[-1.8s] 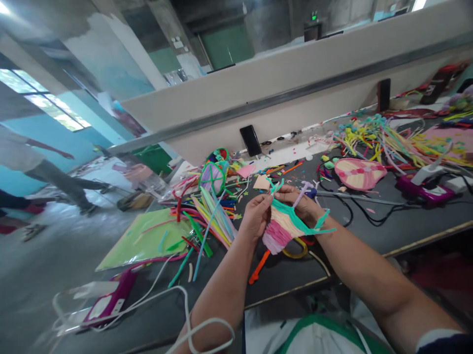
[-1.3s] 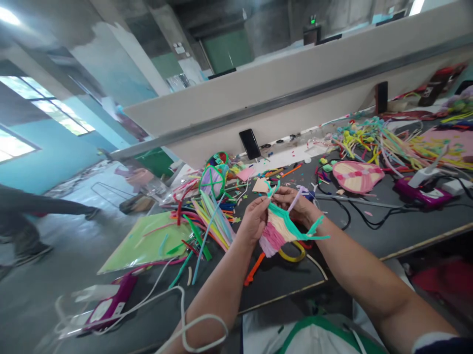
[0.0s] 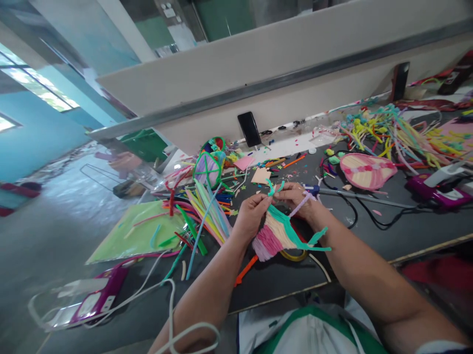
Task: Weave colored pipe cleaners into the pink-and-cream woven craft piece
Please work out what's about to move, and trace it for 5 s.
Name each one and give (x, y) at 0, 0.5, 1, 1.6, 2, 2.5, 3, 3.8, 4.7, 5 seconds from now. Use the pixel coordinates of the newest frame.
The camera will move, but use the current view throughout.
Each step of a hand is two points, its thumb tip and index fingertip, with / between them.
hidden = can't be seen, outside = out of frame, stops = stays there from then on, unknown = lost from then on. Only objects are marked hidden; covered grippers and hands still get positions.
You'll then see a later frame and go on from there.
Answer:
pink-and-cream woven craft piece: (274, 232) (271, 230) (275, 232) (259, 207) (266, 207) (268, 206) (268, 206) (266, 208) (272, 211) (270, 211)
left hand: (272, 198)/(273, 203) (268, 196)/(270, 201) (272, 197)/(272, 200) (236, 186)/(239, 190) (247, 188)/(249, 191) (237, 184)/(253, 187) (242, 186)/(251, 188) (252, 191)/(251, 187) (247, 193)/(256, 192) (245, 192)/(253, 192)
right hand: (274, 196)/(273, 195) (272, 193)/(273, 192) (273, 189)/(271, 189) (274, 189)/(272, 190) (277, 182)/(273, 186) (279, 181)/(276, 186) (286, 177)/(275, 180) (278, 179)/(272, 179) (275, 191)/(278, 189) (280, 183)/(277, 186)

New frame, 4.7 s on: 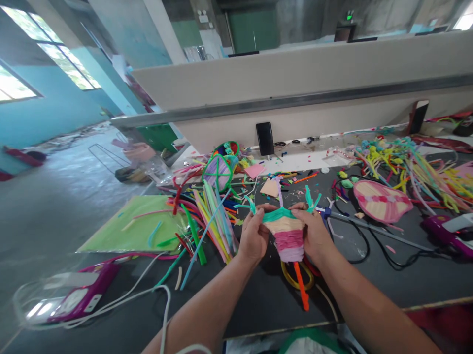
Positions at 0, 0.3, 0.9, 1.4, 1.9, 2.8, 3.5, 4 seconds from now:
pink-and-cream woven craft piece: (287, 234) (285, 232) (287, 230) (288, 230) (295, 223) (291, 227) (288, 230) (283, 239)
left hand: (263, 210)/(272, 209) (261, 208)/(268, 209) (256, 203)/(268, 207) (257, 204)/(267, 211) (256, 201)/(259, 203) (224, 240)/(227, 234) (224, 235)/(220, 232) (219, 238)/(216, 228)
right hand: (293, 213)/(295, 210) (297, 205)/(294, 207) (305, 198)/(296, 203) (305, 199)/(296, 202) (312, 199)/(303, 198) (306, 200)/(298, 202) (305, 204)/(301, 206) (297, 210)/(294, 211)

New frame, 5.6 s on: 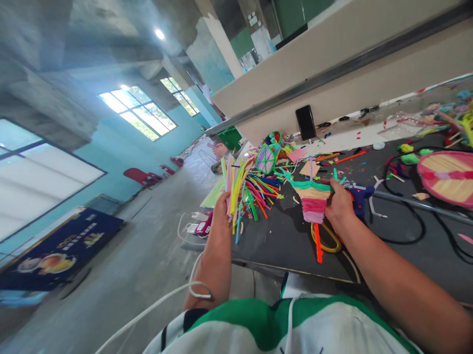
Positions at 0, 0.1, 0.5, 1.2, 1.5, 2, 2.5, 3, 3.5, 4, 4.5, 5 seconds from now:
bundle of pastel pipe cleaners: (234, 187) (232, 185) (253, 185) (260, 185) (261, 190) (264, 192) (264, 191) (266, 190) (267, 190) stops
left hand: (231, 192)/(236, 189) (228, 190)/(231, 186) (256, 197)/(250, 185) (275, 212)/(279, 203) (259, 203)/(264, 195) (262, 206)/(263, 201) (264, 207)/(264, 202) (275, 209)/(274, 199) (277, 211)/(276, 200) (280, 211)/(280, 200) (282, 210)/(283, 200) (288, 211)/(289, 201)

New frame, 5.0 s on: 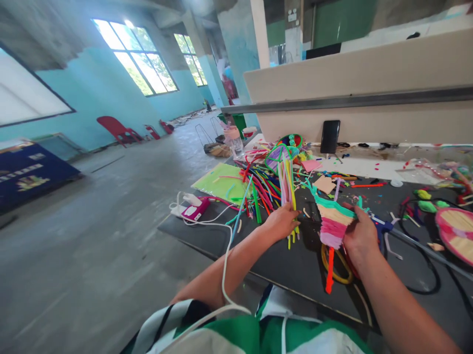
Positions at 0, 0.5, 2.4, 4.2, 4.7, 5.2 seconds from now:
pink-and-cream woven craft piece: (334, 223) (335, 223) (332, 224) (326, 224) (322, 224) (317, 231)
teal pipe cleaner: hidden hidden hidden (296, 202) (306, 209) (302, 216)
right hand: (354, 208)/(346, 205) (355, 208)/(347, 205) (352, 207)/(346, 205) (349, 205)/(352, 201) (343, 206)/(347, 198) (333, 197)/(328, 196)

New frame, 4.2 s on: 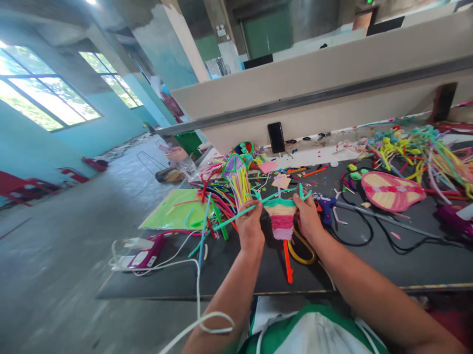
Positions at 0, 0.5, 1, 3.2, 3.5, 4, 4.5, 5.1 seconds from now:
pink-and-cream woven craft piece: (282, 218) (279, 220) (275, 228) hidden (299, 226) (295, 227) (296, 228) (298, 233)
teal pipe cleaner: (250, 208) (262, 211) (261, 219) hidden (306, 194) (302, 198) stops
left hand: (261, 204)/(257, 204) (267, 208)/(264, 209) (265, 213)/(264, 214) unknown
right hand: (294, 195)/(298, 191) (290, 198)/(294, 189) (283, 192)/(281, 192) unknown

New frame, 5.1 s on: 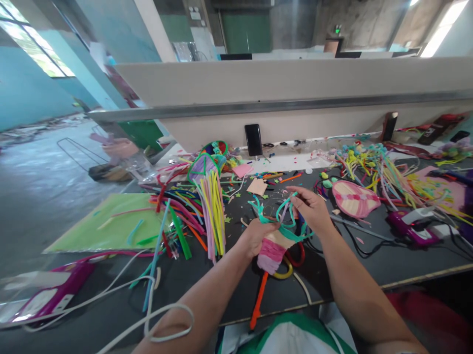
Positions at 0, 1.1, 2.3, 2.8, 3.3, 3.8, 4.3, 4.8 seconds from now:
pink-and-cream woven craft piece: (276, 247) (280, 268) (276, 244) (277, 244) (277, 242) (277, 245) (267, 230) (269, 232)
teal pipe cleaner: (282, 208) (292, 222) (284, 209) (283, 210) (284, 210) (285, 212) (268, 189) (268, 194)
left hand: (282, 224)/(281, 221) (296, 250)/(300, 238) (283, 223)/(282, 217) (283, 223)/(282, 217) (281, 219)/(281, 216) (284, 221)/(283, 221) (263, 209)/(263, 206) (264, 209)/(265, 207)
right hand: (293, 198)/(287, 190) (292, 205)/(289, 203) (300, 195)/(294, 197) (300, 196)/(295, 198) (300, 198)/(295, 201) (301, 200)/(297, 194) (299, 195)/(309, 182) (275, 205)/(276, 207)

